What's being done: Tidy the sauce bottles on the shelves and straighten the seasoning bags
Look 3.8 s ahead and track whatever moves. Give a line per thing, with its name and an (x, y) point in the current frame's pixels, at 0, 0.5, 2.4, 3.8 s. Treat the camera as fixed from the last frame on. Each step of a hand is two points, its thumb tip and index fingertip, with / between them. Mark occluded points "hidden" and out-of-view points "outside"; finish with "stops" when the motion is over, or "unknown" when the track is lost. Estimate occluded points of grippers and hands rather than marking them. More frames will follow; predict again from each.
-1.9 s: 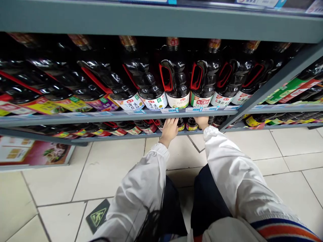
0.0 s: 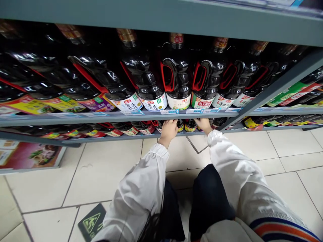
left hand: (176, 125)/(178, 119) (176, 124)/(177, 120) (155, 128)/(158, 119) (144, 116)/(139, 109)
right hand: (193, 117)/(195, 111) (217, 117)/(217, 114) (172, 118)/(177, 111) (153, 117)/(159, 109)

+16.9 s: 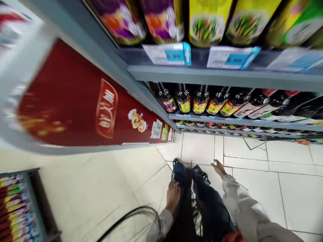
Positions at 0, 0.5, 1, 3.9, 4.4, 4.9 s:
left hand: (178, 187)/(181, 183) (200, 170)/(200, 166) (197, 158)/(196, 154) (199, 161)/(200, 158) stops
right hand: (211, 163)/(213, 161) (206, 132)/(207, 132) (198, 124)/(200, 122) unknown

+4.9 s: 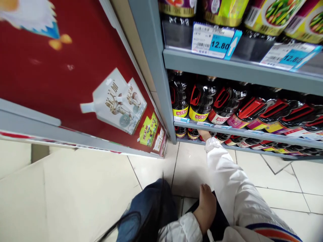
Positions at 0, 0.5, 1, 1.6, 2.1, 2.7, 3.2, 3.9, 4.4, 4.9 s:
red-handled soy sauce jug with purple label: (243, 113) (243, 113) (243, 113) (243, 113) (245, 114) (250, 114) stops
red-handled soy sauce jug with purple and yellow label: (263, 118) (263, 118) (263, 118) (263, 118) (263, 118) (272, 120) (266, 116) (275, 119) stops
red-handled soy sauce jug with yellow label: (282, 121) (282, 121) (282, 121) (282, 121) (282, 121) (282, 121) (282, 121) (291, 120) (281, 122) (279, 121)
left hand: (211, 197)/(212, 191) (200, 134)/(200, 126) (188, 105)/(172, 98) (187, 107)/(169, 97) (186, 108)/(169, 98) (186, 109)/(169, 98) (186, 108)/(169, 98) (187, 110)/(169, 98) (188, 109)/(170, 96) (189, 102)/(166, 94)
right hand: (196, 130)/(193, 126) (231, 115)/(229, 98) (196, 93)/(208, 89) (277, 101)/(280, 97) (247, 110)/(259, 89) (264, 104)/(270, 100) (280, 109)/(293, 102) (280, 105)/(291, 103) (297, 113)/(322, 111) (288, 117)/(313, 115)

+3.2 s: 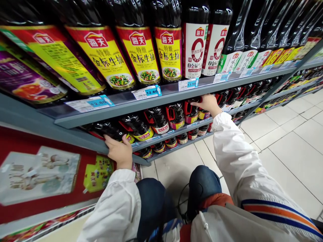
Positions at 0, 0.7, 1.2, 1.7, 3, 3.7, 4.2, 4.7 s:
left hand: (126, 135)/(104, 135) (127, 136)/(103, 135) (127, 135)/(103, 134) (126, 129)/(98, 134) (122, 132)/(108, 137) (123, 130)/(110, 136) (121, 129)/(111, 135) (121, 130)/(113, 135)
right hand: (192, 104)/(198, 96) (188, 103)/(196, 98) (204, 102)/(215, 94) (204, 105)/(215, 97) (204, 105)/(215, 99) (228, 92)/(229, 92) outside outside

